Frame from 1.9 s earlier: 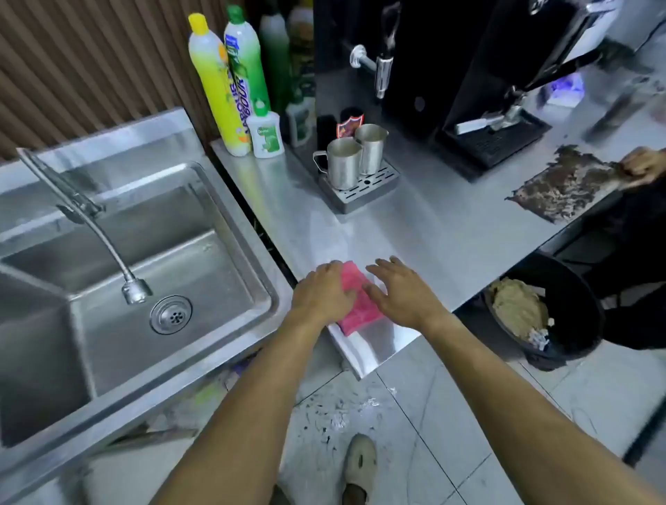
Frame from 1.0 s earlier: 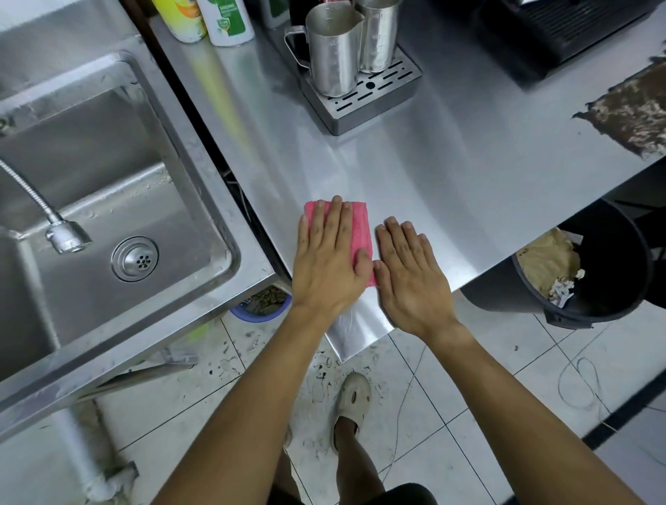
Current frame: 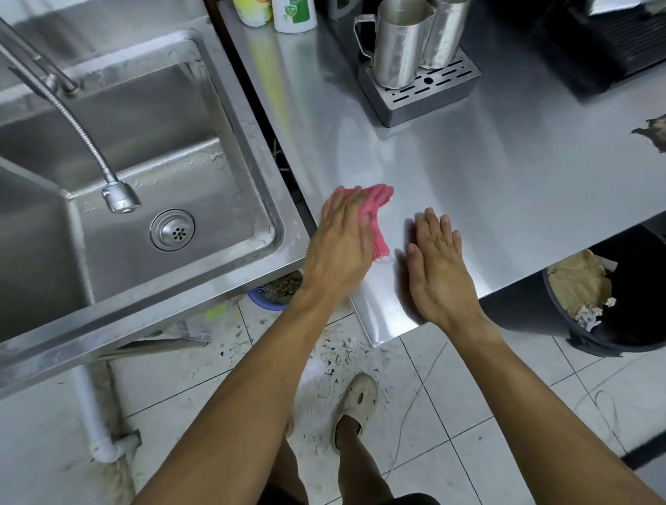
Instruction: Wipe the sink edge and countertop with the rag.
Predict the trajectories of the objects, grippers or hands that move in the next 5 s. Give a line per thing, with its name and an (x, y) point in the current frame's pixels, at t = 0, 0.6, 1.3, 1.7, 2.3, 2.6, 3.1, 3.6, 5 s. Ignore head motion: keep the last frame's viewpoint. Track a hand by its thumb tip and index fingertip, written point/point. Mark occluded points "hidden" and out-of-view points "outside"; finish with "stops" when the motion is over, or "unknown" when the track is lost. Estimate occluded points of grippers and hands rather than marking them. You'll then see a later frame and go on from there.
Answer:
pink rag: (361, 222) (250, 262) (139, 305) (172, 290) (103, 322) (76, 320) (20, 347) outside outside
left hand: (363, 215)/(366, 189) (261, 266)/(249, 235) (149, 306)/(143, 277) (181, 293)/(178, 264) (107, 327)/(112, 296) (84, 316)/(82, 290) (28, 342)/(29, 314) outside outside
right hand: (415, 245)/(422, 215) (290, 254)/(292, 222) (255, 259)/(260, 226) (222, 263)/(225, 239) (176, 290)/(186, 259) (146, 298)/(160, 264) (130, 303)/(150, 266) (87, 320)/(102, 283) (5, 360)/(13, 322)

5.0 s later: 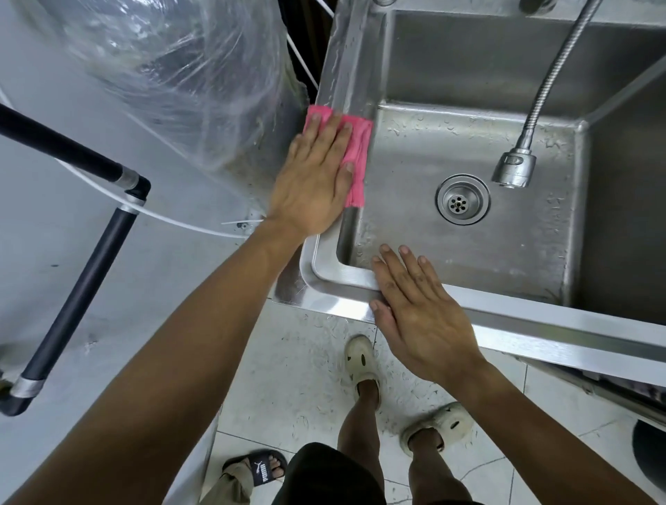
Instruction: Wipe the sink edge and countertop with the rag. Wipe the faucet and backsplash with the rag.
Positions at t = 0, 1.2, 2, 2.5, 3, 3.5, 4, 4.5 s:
pink rag: (337, 156) (334, 155) (340, 82) (353, 32) (349, 30) (348, 9) (344, 9) (352, 8)
left hand: (347, 160)/(343, 125) (342, 163)/(340, 128) (343, 186)/(333, 149) (356, 122)/(346, 91) (354, 119)/(346, 89) (359, 89)/(345, 49) (357, 79)/(342, 44) (360, 80)/(343, 41)
right hand: (378, 297)/(383, 255) (306, 267)/(322, 222) (335, 103)/(313, 76) (347, 51)/(323, 25) (340, 43)/(322, 8) (333, 11)/outside (338, 12)/outside (348, 17)/outside

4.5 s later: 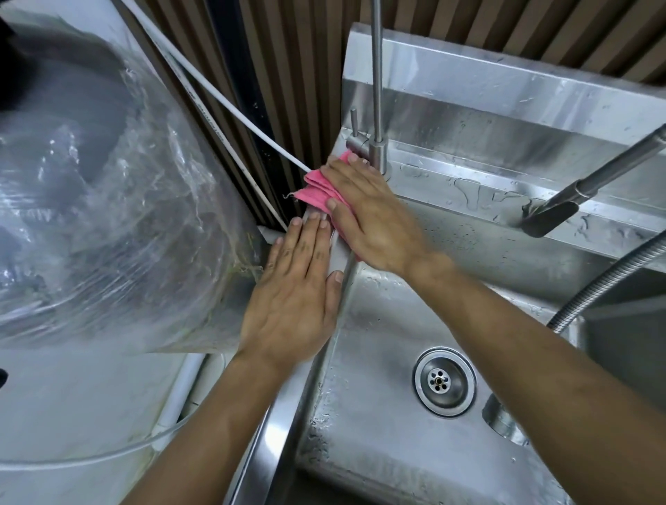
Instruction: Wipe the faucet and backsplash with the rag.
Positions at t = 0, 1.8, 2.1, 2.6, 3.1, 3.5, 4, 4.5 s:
pink rag: (336, 188) (342, 60) (410, 102) (359, 55) (367, 76) (402, 72) (406, 63) (414, 81)
left hand: (333, 270)/(320, 222) (357, 210)/(358, 172) (357, 214)/(354, 171) (358, 216)/(357, 171) (361, 210)/(360, 167) stops
right hand: (329, 199)/(327, 165) (343, 113)/(305, 51) (406, 139)/(371, 95) (343, 95)/(325, 31) (374, 120)/(336, 81) (386, 105)/(385, 45) (385, 70)/(394, 16) (385, 117)/(383, 56)

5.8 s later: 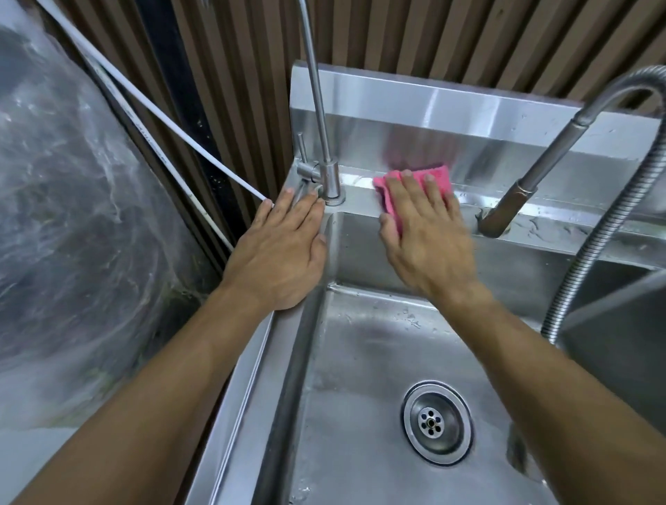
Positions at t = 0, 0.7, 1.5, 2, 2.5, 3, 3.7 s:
pink rag: (414, 200) (378, 198) (394, 197) (382, 197) (374, 176) (362, 164) (331, 156)
right hand: (389, 214)/(399, 175) (343, 211)/(342, 163) (374, 210)/(393, 169) (373, 207)/(357, 183) (388, 177)/(382, 161) (359, 177)/(346, 134) (336, 170)/(309, 132)

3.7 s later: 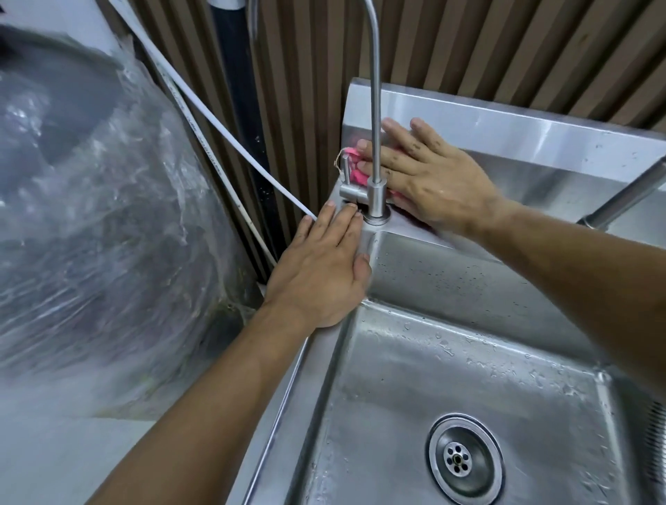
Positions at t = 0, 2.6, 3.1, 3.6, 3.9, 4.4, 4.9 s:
pink rag: (380, 175) hidden hidden (377, 181) (441, 203) (474, 225) (488, 231)
left hand: (365, 249)/(359, 207) (365, 257)/(365, 216) (364, 258)/(363, 214) (364, 264)/(363, 215) (365, 266)/(364, 216) (370, 261)/(366, 215) (369, 252)/(367, 215)

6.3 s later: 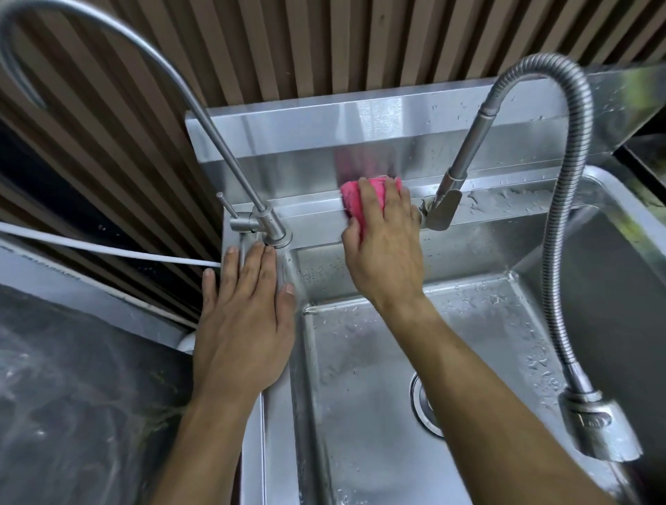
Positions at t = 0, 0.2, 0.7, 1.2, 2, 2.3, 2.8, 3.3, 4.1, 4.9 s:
pink rag: (373, 210) (342, 221) (423, 120) (387, 131) (400, 140) (381, 215) (385, 217) (364, 225) (436, 206) (525, 95)
left hand: (284, 281)/(269, 239) (286, 282)/(269, 240) (289, 283)/(272, 241) (289, 286)/(279, 257) (299, 291)/(279, 243) (297, 289)/(279, 242) (297, 290)/(280, 244) (299, 292)/(280, 248) (368, 256)/(357, 195) (412, 139)/(421, 84)
right hand: (358, 217)/(368, 181) (323, 225)/(321, 198) (406, 131)/(437, 99) (374, 157)/(387, 108) (383, 149)/(407, 111) (354, 216)/(373, 183) (357, 200)/(380, 184) (359, 236)/(348, 206) (444, 235)/(444, 183) (508, 110)/(514, 73)

